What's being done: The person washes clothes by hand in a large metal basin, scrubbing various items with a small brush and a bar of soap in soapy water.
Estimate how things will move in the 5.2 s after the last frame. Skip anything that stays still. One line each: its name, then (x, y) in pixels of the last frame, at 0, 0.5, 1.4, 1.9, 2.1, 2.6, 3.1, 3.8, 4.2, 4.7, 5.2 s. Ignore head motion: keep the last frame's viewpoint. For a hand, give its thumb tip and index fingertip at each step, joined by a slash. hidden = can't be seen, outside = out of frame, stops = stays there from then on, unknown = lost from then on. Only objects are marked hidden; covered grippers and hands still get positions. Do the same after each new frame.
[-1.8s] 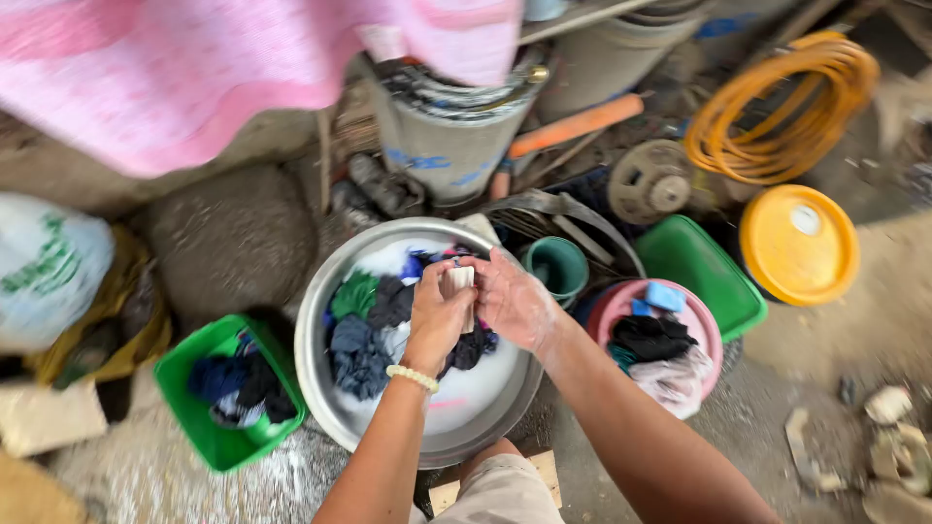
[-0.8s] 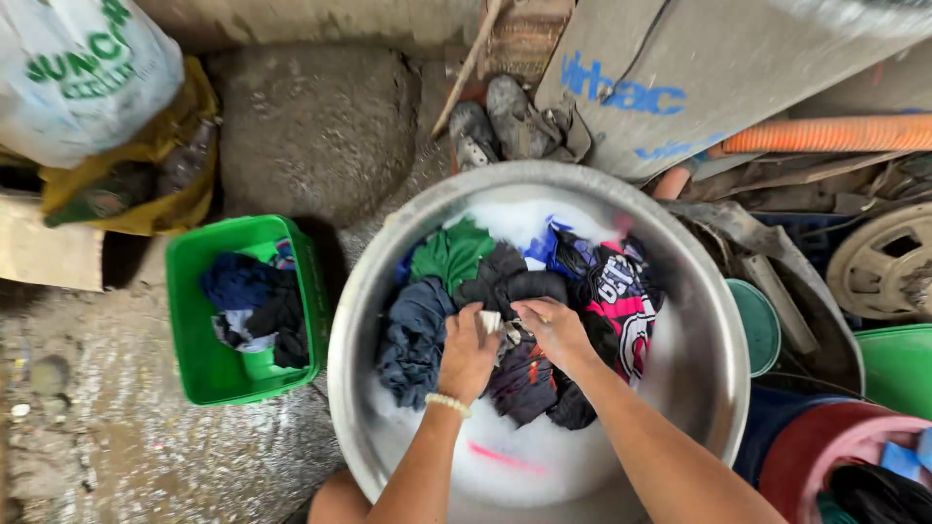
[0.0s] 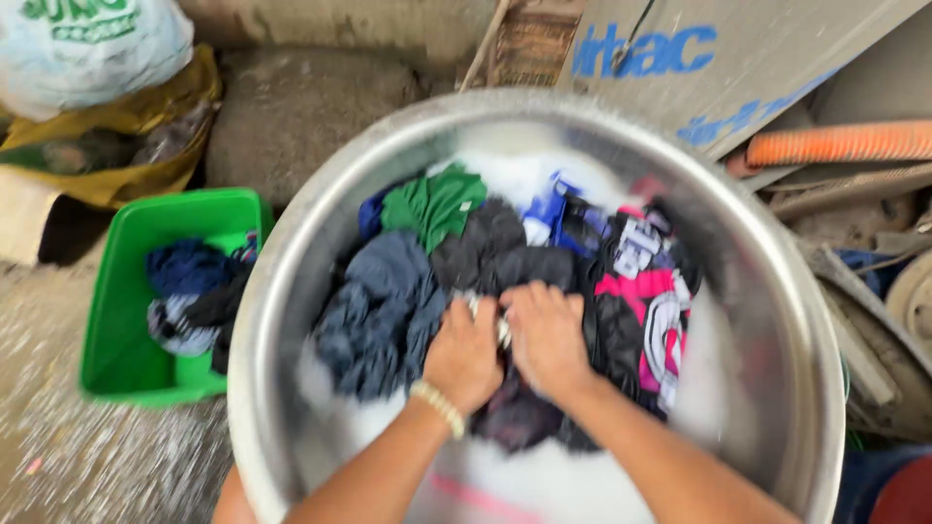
white soap bar: (489, 320) (500, 343) (234, 267) (400, 359) (388, 338) (353, 276) hidden hidden hidden hidden (454, 306)
dark Call of Duty printed garment: (515, 400) (499, 392) (391, 292) (461, 356) (450, 347) (468, 337) (450, 307) (417, 326) (480, 298) (434, 326) (485, 333)
left hand: (491, 345)/(490, 304) (483, 350)/(492, 337) (264, 203)/(212, 197) (459, 342)/(459, 318) (462, 379)/(462, 358) (390, 266)/(377, 268) (512, 324)/(505, 320) (492, 294)/(478, 269) (445, 275)/(436, 256) (489, 296)/(475, 274) (451, 282)/(427, 260)
right hand: (511, 314)/(506, 300) (513, 357)/(531, 353) (484, 297)/(482, 288) (494, 358)/(504, 340) (500, 372)/(501, 366) (596, 222)/(561, 216) (542, 278)/(536, 285) (490, 280)/(460, 276) (615, 226)/(554, 214) (478, 265)/(467, 280) (500, 279)/(498, 265)

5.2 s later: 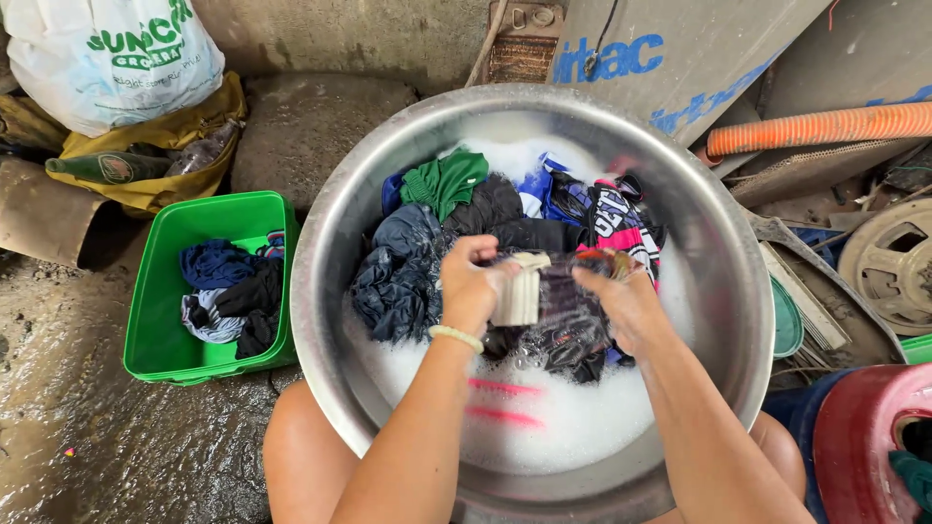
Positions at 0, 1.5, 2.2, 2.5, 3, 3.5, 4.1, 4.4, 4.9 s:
white soap bar: (514, 295) (502, 274) hidden hidden hidden hidden hidden hidden hidden
dark Call of Duty printed garment: (558, 313) (536, 300) (493, 292) (489, 283) (564, 289) (539, 302) (492, 305) (489, 313) (492, 312)
left hand: (517, 268)/(495, 242) (476, 233)/(470, 234) (577, 280)/(567, 259) (559, 279)/(538, 246) (520, 268)/(509, 243) (455, 241)/(438, 224) (560, 264)/(556, 247) (553, 277)/(535, 253) (558, 272)/(551, 255)
right hand: (573, 272)/(572, 259) (538, 283)/(519, 274) (565, 275)/(540, 267) (555, 276)/(525, 268) (617, 233)/(587, 228) (566, 264)/(566, 260) (565, 266)/(539, 263) (560, 262)/(522, 267) (563, 262)/(536, 266)

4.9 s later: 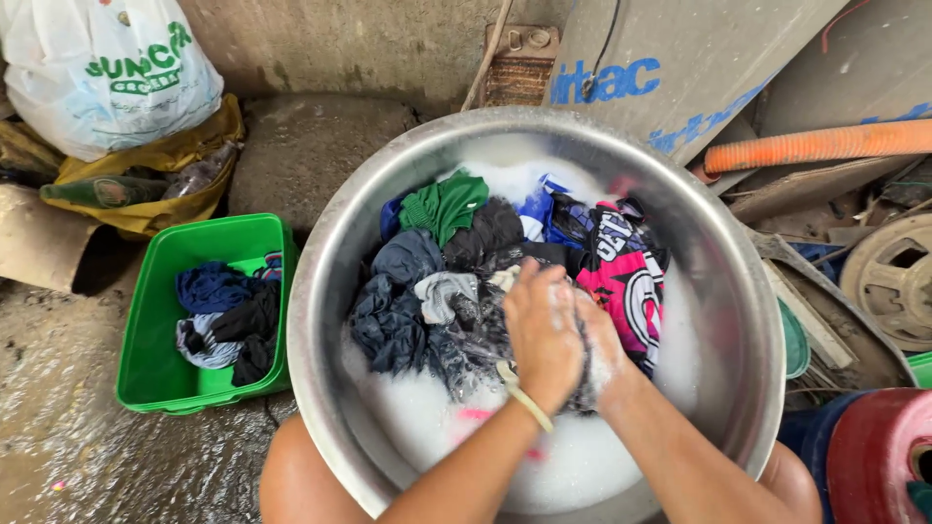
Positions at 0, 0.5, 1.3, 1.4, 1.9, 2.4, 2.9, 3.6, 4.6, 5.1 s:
white soap bar: hidden (535, 226) (439, 228) stops
pink scrub brush: (498, 431) (498, 431) (504, 417) (492, 346) (436, 216) (544, 230) (556, 219) (523, 181) (516, 181) (513, 195)
dark Call of Duty printed garment: (492, 332) (566, 344) (563, 319) (575, 311) (549, 320) (568, 313) (565, 314) (554, 305) stops
left hand: (559, 292)/(552, 273) (563, 251)/(554, 229) (500, 401)/(507, 384) (485, 337)/(476, 324) (464, 267)/(466, 232) (548, 265)/(536, 262) (557, 253)/(550, 251) (525, 204)/(519, 202) (524, 210)/(520, 203) (523, 227)/(521, 214)
right hand: (564, 281)/(537, 285) (585, 277)/(549, 279) (627, 260)/(595, 265) (642, 250)/(598, 254) (585, 297)/(587, 277) (618, 265)/(602, 267) (619, 266)/(598, 280) (615, 267)/(597, 279) stops

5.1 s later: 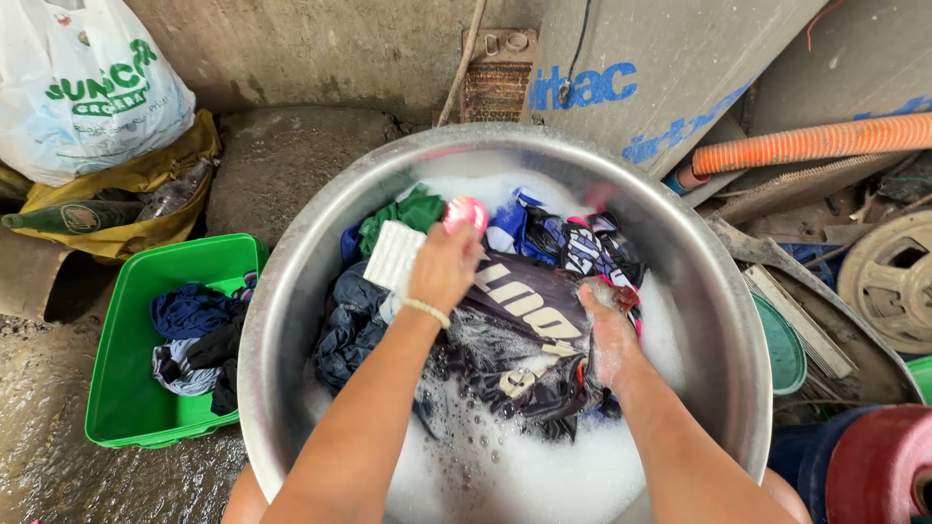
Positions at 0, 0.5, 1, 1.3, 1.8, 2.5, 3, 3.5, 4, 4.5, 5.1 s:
pink scrub brush: (463, 223) (497, 245) (405, 189) (599, 284) (600, 280) (412, 181) (557, 255) (597, 266) (607, 255) (566, 223) (451, 245)
dark Call of Duty printed garment: (521, 332) (533, 338) (524, 336) (509, 328) (504, 316) (533, 302) (542, 334) (508, 314) (506, 307) (506, 309) (519, 317)
left hand: (489, 248)/(486, 234) (506, 273)/(505, 263) (448, 229)/(440, 229) (605, 317)/(601, 302) (598, 311)/(596, 300) (446, 231)/(444, 220) (564, 283)/(566, 269) (604, 295)/(600, 283) (599, 282)/(598, 274) (580, 256)/(578, 242) (465, 275)/(467, 261)
right hand: (585, 287)/(572, 298) (588, 286)/(571, 297) (595, 283)/(564, 294) (600, 281)/(575, 284) (596, 280)/(571, 288) (614, 255)/(576, 260) (604, 273)/(576, 280) (604, 275)/(582, 277) (597, 272)/(590, 279) (590, 273)/(573, 281) (547, 299)/(554, 283)

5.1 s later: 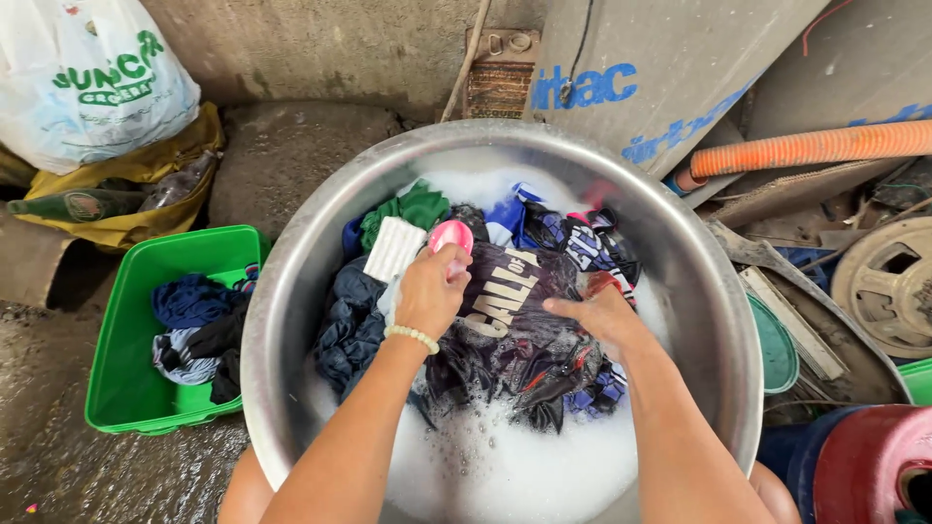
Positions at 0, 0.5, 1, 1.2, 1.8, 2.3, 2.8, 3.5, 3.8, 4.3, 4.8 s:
pink scrub brush: (450, 245) (522, 270) (562, 276) (464, 270) (465, 262) (459, 213) (562, 270) (478, 240) (589, 268) (548, 231) (499, 243)
dark Call of Duty printed garment: (517, 317) (506, 311) (495, 309) (529, 315) (525, 313) (531, 313) (501, 314) (527, 310) (491, 302) (495, 301) (531, 309)
left hand: (464, 275)/(466, 261) (539, 305)/(534, 290) (572, 309)/(564, 297) (484, 297)/(487, 278) (476, 293)/(478, 282) (470, 250)/(473, 243) (575, 301)/(578, 281) (494, 268)/(494, 239) (604, 302)/(597, 280) (568, 264)/(555, 245) (519, 272)/(511, 260)
right hand: (545, 300)/(553, 284) (582, 272)/(574, 274) (578, 271)/(567, 272) (583, 270)/(569, 273) (570, 276)/(566, 277) (591, 263)/(557, 271) (599, 269)/(574, 274) (589, 265)/(566, 275) (588, 264)/(568, 273) (585, 264)/(565, 271) (580, 265)/(580, 280)

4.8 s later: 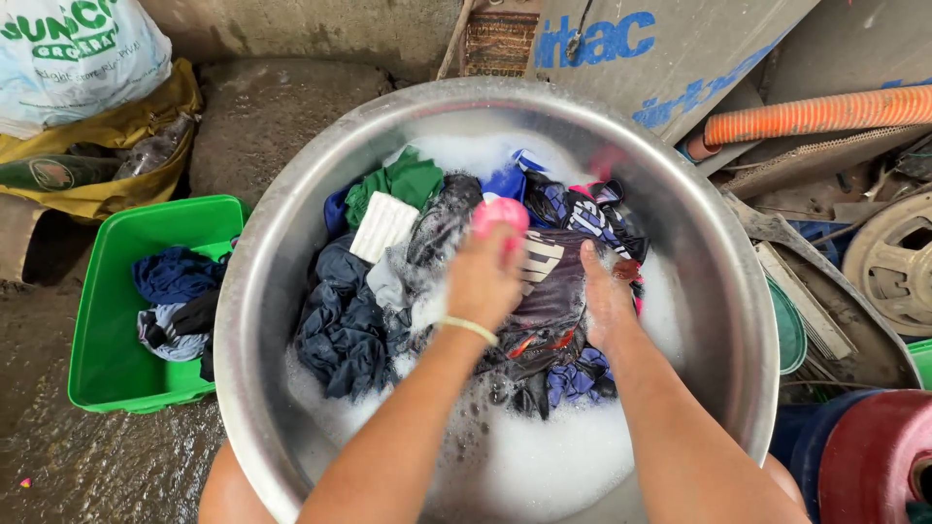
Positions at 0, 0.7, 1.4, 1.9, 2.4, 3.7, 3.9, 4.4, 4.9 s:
pink scrub brush: (499, 223) (581, 258) (528, 230) (542, 234) (505, 240) (597, 253) (569, 264) (618, 277) (460, 221)
dark Call of Duty printed garment: (532, 291) (487, 279) (516, 288) (509, 282) (527, 295) (505, 267) (518, 263) (516, 265) (529, 278)
left hand: (521, 254)/(512, 241) (583, 291)/(575, 269) (536, 273)/(541, 247) (547, 273)/(552, 249) (513, 279)/(517, 254) (600, 292)/(609, 286) (567, 298)/(577, 281) (620, 320)/(623, 308) (470, 264)/(479, 240)
right hand: (585, 246)/(584, 261) (592, 252)/(571, 253) (582, 250)/(568, 255) (581, 249)/(550, 257) (585, 256)/(563, 263) (592, 249)/(575, 240) (617, 257)/(587, 260) (617, 243)/(594, 251) (574, 224)/(549, 230)

